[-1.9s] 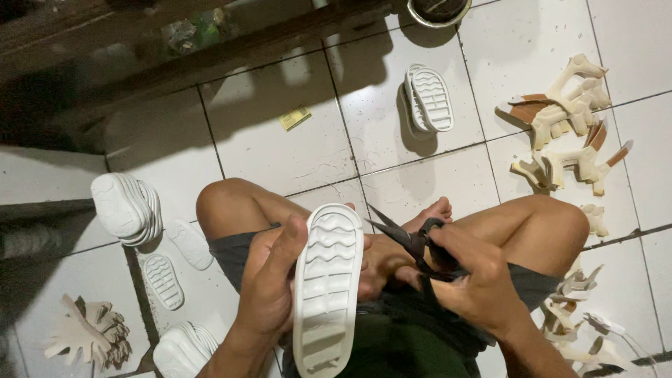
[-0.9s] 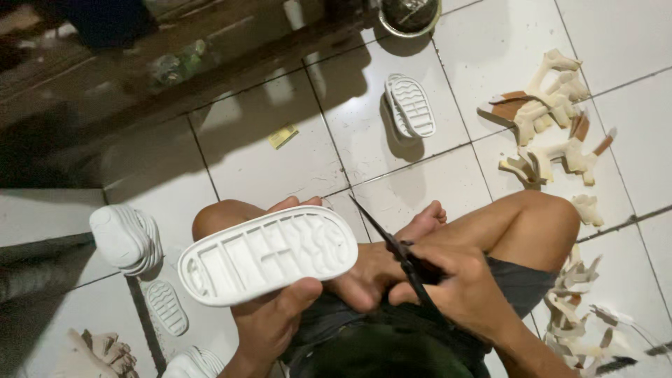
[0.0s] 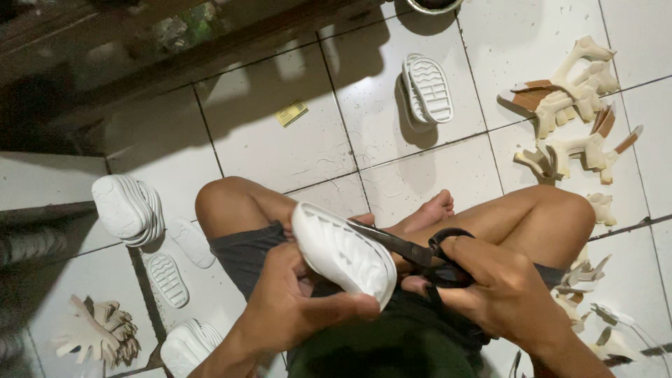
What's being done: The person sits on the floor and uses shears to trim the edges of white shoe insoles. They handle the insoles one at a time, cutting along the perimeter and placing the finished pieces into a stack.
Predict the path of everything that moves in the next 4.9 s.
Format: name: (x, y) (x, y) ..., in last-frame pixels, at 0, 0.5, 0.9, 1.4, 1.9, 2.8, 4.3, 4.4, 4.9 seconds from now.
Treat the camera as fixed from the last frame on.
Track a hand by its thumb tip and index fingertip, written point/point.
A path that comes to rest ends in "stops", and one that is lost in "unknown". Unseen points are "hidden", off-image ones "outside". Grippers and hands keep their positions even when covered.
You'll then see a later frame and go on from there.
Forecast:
black shears: (422, 257) (420, 228) (517, 157) (464, 96) (469, 145) (395, 208) (436, 238) (437, 236) (428, 248)
white ribbed insole: (344, 255) (331, 222) (464, 136) (428, 84) (427, 90) stops
white ribbed insole: (191, 243) (191, 243) (191, 243) (191, 243) (191, 243) (185, 249) (368, 231) (341, 190) (368, 220)
left hand: (371, 308)/(368, 232) (324, 201)/(347, 198) (388, 163)/(389, 147) (446, 81)/(402, 46) (338, 147)/(323, 119) (174, 242)/(161, 233) (332, 190)/(349, 154) (294, 179)/(296, 128) (333, 223)/(326, 157)
right hand: (414, 288)/(446, 261) (406, 258)/(395, 244) (479, 154)/(469, 158) (429, 75)/(437, 77) (437, 135)/(448, 127) (374, 211)/(377, 208) (421, 256)/(429, 240) (427, 265)/(428, 243) (415, 279)/(444, 264)

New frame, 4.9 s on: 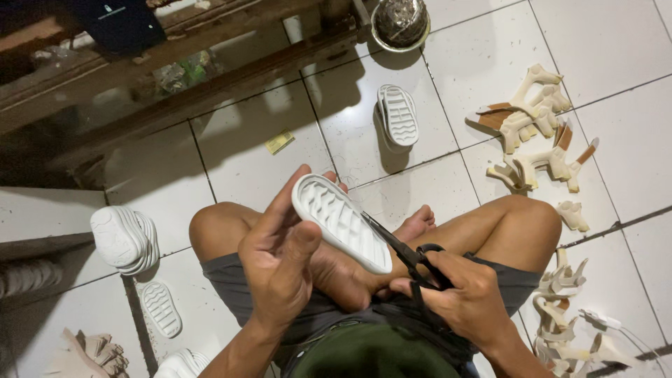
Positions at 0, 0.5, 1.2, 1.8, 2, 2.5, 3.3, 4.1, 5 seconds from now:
black shears: (410, 257) (404, 246) (421, 250) (402, 225) (412, 246) (397, 269) (408, 262) (407, 240) (400, 254)
white ribbed insole: (341, 224) (360, 251) (336, 288) (309, 221) (285, 213) (264, 214) (304, 239) (346, 267) (349, 263)
left hand: (310, 228)/(304, 173) (333, 242)/(334, 196) (313, 240)/(355, 230) (311, 248)/(329, 206) (266, 227)/(307, 199) (254, 234)/(291, 195) (327, 283)/(328, 222) (354, 322)/(360, 231) (315, 236)/(316, 202)
right hand: (399, 288)/(425, 272) (415, 268)/(424, 253) (397, 267)/(408, 249) (391, 245)/(380, 249) (405, 274)/(398, 268) (388, 301)/(390, 273) (404, 298)/(433, 272) (392, 274)/(382, 259) (407, 281)/(422, 261)

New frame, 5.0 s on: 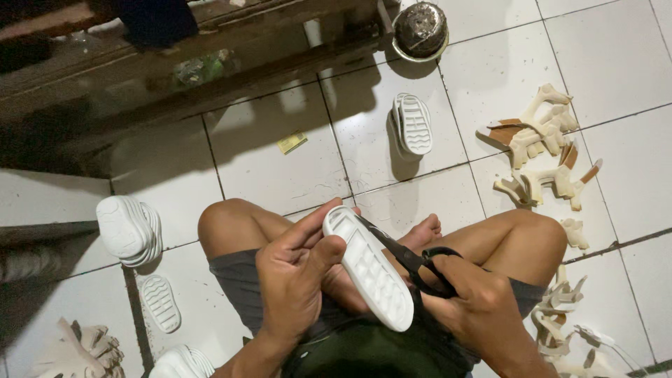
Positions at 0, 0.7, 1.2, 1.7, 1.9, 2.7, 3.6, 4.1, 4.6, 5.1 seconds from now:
black shears: (412, 261) (427, 257) (412, 227) (418, 265) (420, 268) (409, 271) (416, 250) (399, 253) (422, 229) (443, 158)
white ribbed insole: (369, 268) (332, 315) (311, 250) (294, 285) (301, 288) (317, 251) (292, 250) (306, 236) (375, 215) (413, 124)
left hand: (335, 239)/(334, 205) (353, 232)/(373, 253) (358, 268)/(346, 206) (363, 286)/(333, 209) (364, 295)/(338, 216) (355, 305)/(334, 221) (316, 263)/(337, 236) (313, 244)/(337, 221) (342, 231)/(344, 204) (307, 235)/(314, 224)
right hand: (418, 289)/(434, 270) (414, 282)/(421, 250) (405, 256)/(391, 255) (416, 301)/(439, 277) (429, 298)/(448, 268) (412, 299)/(431, 279) (406, 270)/(413, 261) (389, 279)/(383, 273) (401, 240)/(396, 238) (423, 153)/(419, 161)

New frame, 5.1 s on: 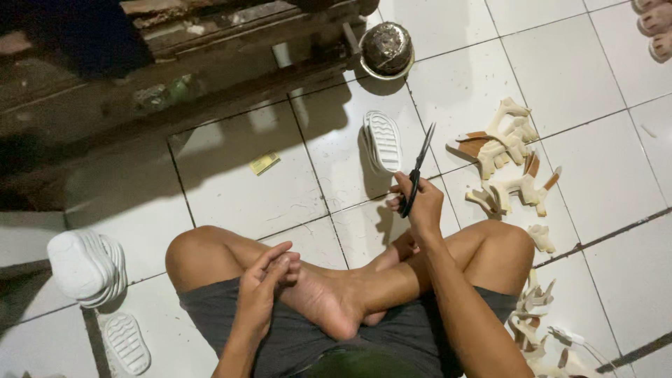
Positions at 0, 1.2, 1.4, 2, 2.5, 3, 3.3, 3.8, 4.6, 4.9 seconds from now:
black shears: (416, 173) (382, 241) (371, 264) (390, 265) (380, 262) (386, 266) (393, 266) (399, 275) (397, 286) (401, 289)
white ribbed insole: (127, 343) (131, 339) (176, 295) (340, 271) (341, 294) (340, 318) (330, 339) (276, 332) (257, 319) (273, 310)
left hand: (285, 258)/(291, 245) (153, 324)/(99, 322) (156, 299)/(136, 268) (311, 260)/(306, 204) (307, 272)/(306, 221) (296, 277)/(317, 234) (288, 269)/(333, 262) (305, 244)/(339, 272) (328, 315)/(279, 245) (329, 332)/(281, 253)
right hand: (396, 169)/(393, 177) (372, 254)/(378, 260) (366, 279)/(367, 274) (398, 290)/(403, 266) (390, 287)/(402, 269) (398, 288)/(408, 265) (400, 292)/(423, 267) (386, 299)/(391, 264) (393, 328)/(417, 290) (397, 324)/(424, 297)

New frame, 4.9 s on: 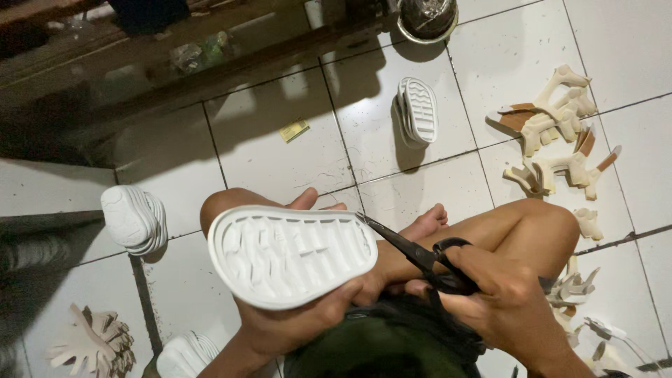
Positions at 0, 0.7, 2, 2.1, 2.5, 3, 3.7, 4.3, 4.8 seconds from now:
black shears: (424, 259) (401, 259) (412, 250) (412, 250) (412, 254) (415, 252) (403, 251) (416, 259) (400, 258)
white ribbed insole: (293, 255) (342, 265) (366, 264) (366, 275) (346, 296) (330, 301) (295, 235) (318, 251) (350, 263)
left hand: (348, 289)/(305, 209) (345, 327)/(360, 266) (333, 264)/(335, 202) (332, 266)/(338, 208) (307, 253)/(345, 221) (310, 242)/(353, 263) (335, 265)/(312, 197) (345, 298)/(329, 219) (360, 314)/(368, 247)
right hand: (418, 293)/(449, 268) (420, 289)/(427, 266) (428, 274)/(435, 253) (428, 271)/(434, 252) (416, 274)/(442, 260) (415, 276)/(442, 254) (393, 286)/(403, 258) (409, 299)/(441, 266) (409, 284)/(423, 260)

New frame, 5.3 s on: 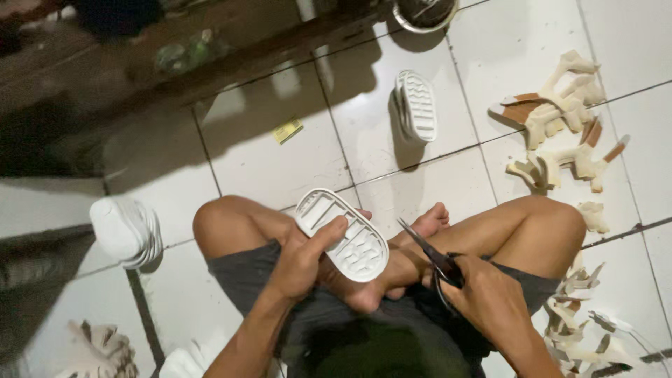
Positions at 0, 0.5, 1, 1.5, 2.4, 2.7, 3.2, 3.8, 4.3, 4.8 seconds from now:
white ribbed insole: (342, 235) (417, 104) (427, 109) hidden hidden hidden hidden hidden hidden hidden
stack of white insoles: (414, 110) (414, 110) (427, 110) (434, 96) (433, 101) (429, 103) (434, 103) (337, 162) (76, 302) (2, 320)
left hand: (342, 224)/(359, 219) (436, 95)/(401, 61) (460, 112)/(434, 64) (454, 112)/(413, 62) (455, 136)/(420, 54) (442, 145)/(404, 74) (422, 155)/(381, 96) (363, 175)/(336, 142) (68, 308)/(71, 285) outside
right hand: (438, 282)/(453, 264) (442, 223)/(454, 199) (416, 74)/(418, 73) (421, 127)/(443, 43) (405, 128)/(441, 52) (409, 138)/(433, 57) (433, 131)/(448, 61) (339, 173)/(316, 118) (286, 205)/(289, 189) (285, 201)/(265, 204)

